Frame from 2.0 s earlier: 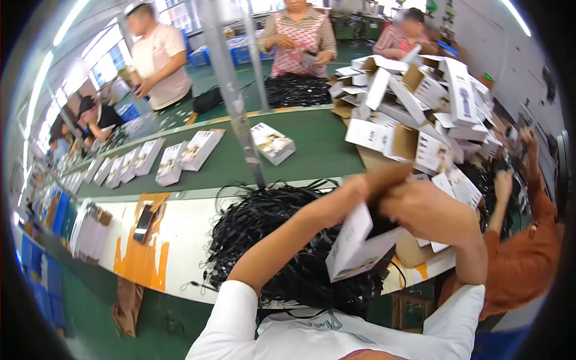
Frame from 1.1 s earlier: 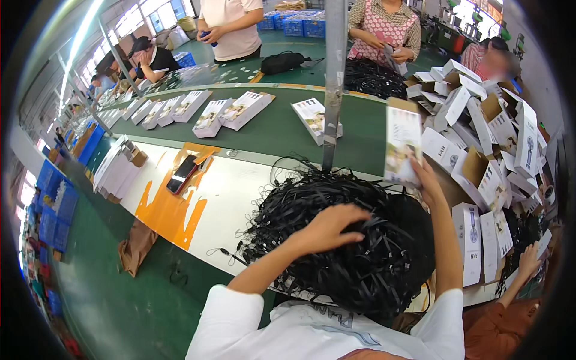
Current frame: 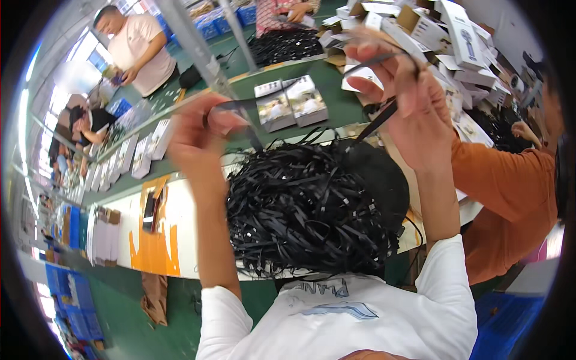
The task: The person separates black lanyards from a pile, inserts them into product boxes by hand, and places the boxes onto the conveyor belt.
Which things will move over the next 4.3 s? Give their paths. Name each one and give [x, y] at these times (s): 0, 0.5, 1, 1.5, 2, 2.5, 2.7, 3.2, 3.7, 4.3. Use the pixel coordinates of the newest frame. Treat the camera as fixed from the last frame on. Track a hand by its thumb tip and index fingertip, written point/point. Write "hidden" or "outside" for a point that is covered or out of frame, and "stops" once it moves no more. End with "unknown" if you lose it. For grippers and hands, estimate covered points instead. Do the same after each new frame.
white fan product box: [434, 155] [434, 155] [434, 155] [434, 155] [434, 155] [434, 155] [433, 162] [459, 158] [350, 244] [299, 186]
black lanyard: [383, 112] [375, 147] [356, 163] [355, 172] [386, 178] [428, 198] [447, 222] [503, 200] [415, 220] [293, 163]
left hand: [226, 123]/[218, 105] [371, 154]/[369, 154] [351, 166]/[346, 152] [347, 178]/[339, 162] [379, 163]/[372, 154] [389, 162]/[410, 137] [412, 185]/[448, 168] [441, 177]/[461, 126] [356, 256]/[390, 207] [271, 233]/[312, 167]
right hand: [415, 84]/[381, 88] [414, 146]/[405, 140] [366, 166]/[359, 169] [356, 175]/[355, 172] [380, 181]/[378, 177] [434, 195]/[428, 194] [449, 215]/[444, 214] [496, 198]/[496, 190] [411, 197]/[403, 187] [365, 207]/[351, 124]

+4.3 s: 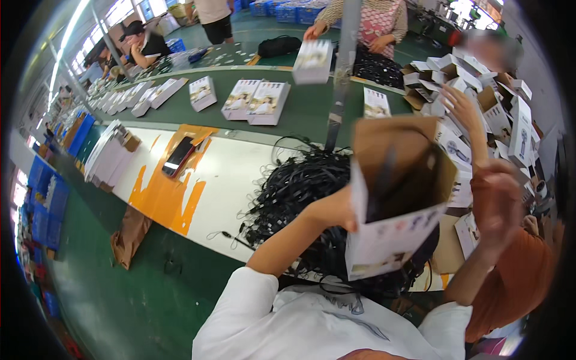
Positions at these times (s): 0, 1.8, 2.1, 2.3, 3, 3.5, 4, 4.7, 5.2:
white fan product box: [394, 202] [395, 120] stops
black lanyard: [385, 180] [282, 110] stops
black lanyard: hidden [513, 163] [538, 178] [488, 179] [433, 179] [463, 188] [476, 180] [508, 210] [475, 224]
left hand: [367, 234]/[400, 191] [470, 195]/[464, 194] [449, 136]/[443, 139] [512, 72]/[519, 82] [404, 111]/[403, 115] [421, 173]/[418, 175] [492, 185]/[484, 186] [456, 157]/[453, 154] [460, 237]/[460, 237]

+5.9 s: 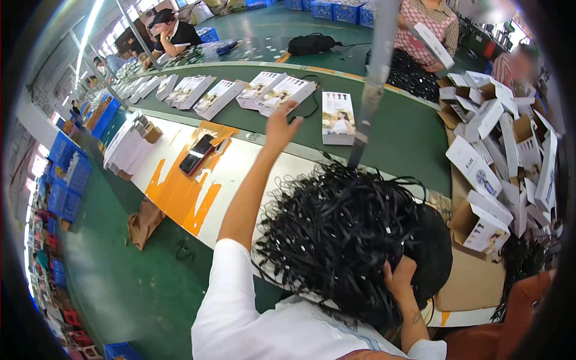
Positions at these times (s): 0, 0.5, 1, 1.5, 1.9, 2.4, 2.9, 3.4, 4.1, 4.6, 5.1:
white fan product box: [288, 94] [288, 93] [259, 81] [272, 126] [228, 130] [341, 197] [350, 207] [360, 205] [368, 197] [379, 140] [431, 117]
black lanyard: [312, 101] [312, 101] [304, 87] [356, 110] [341, 102] [446, 135] [436, 131] [392, 157] [391, 126] [389, 109] hidden
left hand: [301, 120]/[296, 105] [284, 108]/[267, 91] [259, 123]/[234, 108] [258, 199]/[209, 177] [239, 214]/[186, 198] [299, 238]/[275, 216] [311, 243]/[293, 222] [325, 244]/[305, 220] [344, 240]/[327, 214] [355, 198]/[334, 164] [429, 144]/[407, 118]
right hand: [388, 258]/[395, 254] [388, 264]/[395, 256] [418, 281]/[422, 260] [346, 212]/[360, 159] [382, 218]/[384, 221] unknown

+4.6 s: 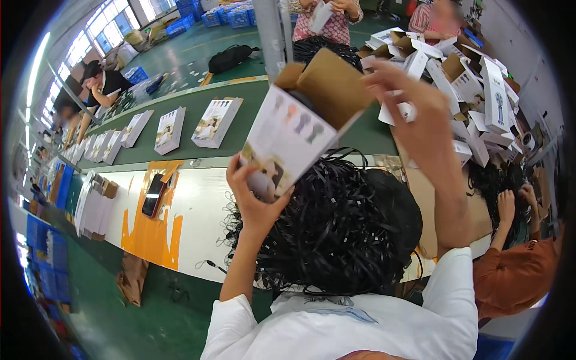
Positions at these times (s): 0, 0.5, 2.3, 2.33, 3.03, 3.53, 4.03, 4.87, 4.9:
white fan product box: [292, 130] [346, 90] [412, 113] stops
white fan product box: [396, 111] [396, 111] [396, 111] [396, 111] [402, 123] [383, 146] [398, 187] [396, 197] [394, 190]
black lanyard: hidden [371, 238] [440, 184] [437, 180] [426, 241] [429, 232] [435, 164] [384, 193] [384, 189]
left hand: [290, 189]/[256, 167] [352, 115]/[323, 99] [444, 155]/[448, 152] [436, 154]/[439, 151] [388, 116]/[377, 108] [354, 139]/[352, 137] [365, 178]/[384, 179] [378, 158]/[375, 144] [376, 156]/[373, 138]
right hand: [381, 97]/[372, 78] [374, 243]/[375, 234] [437, 198]/[425, 202] [436, 199]/[427, 202] [424, 241]/[424, 240] [434, 230]/[430, 236] [448, 175]/[451, 169] [423, 221]/[403, 185] [422, 218]/[406, 180]

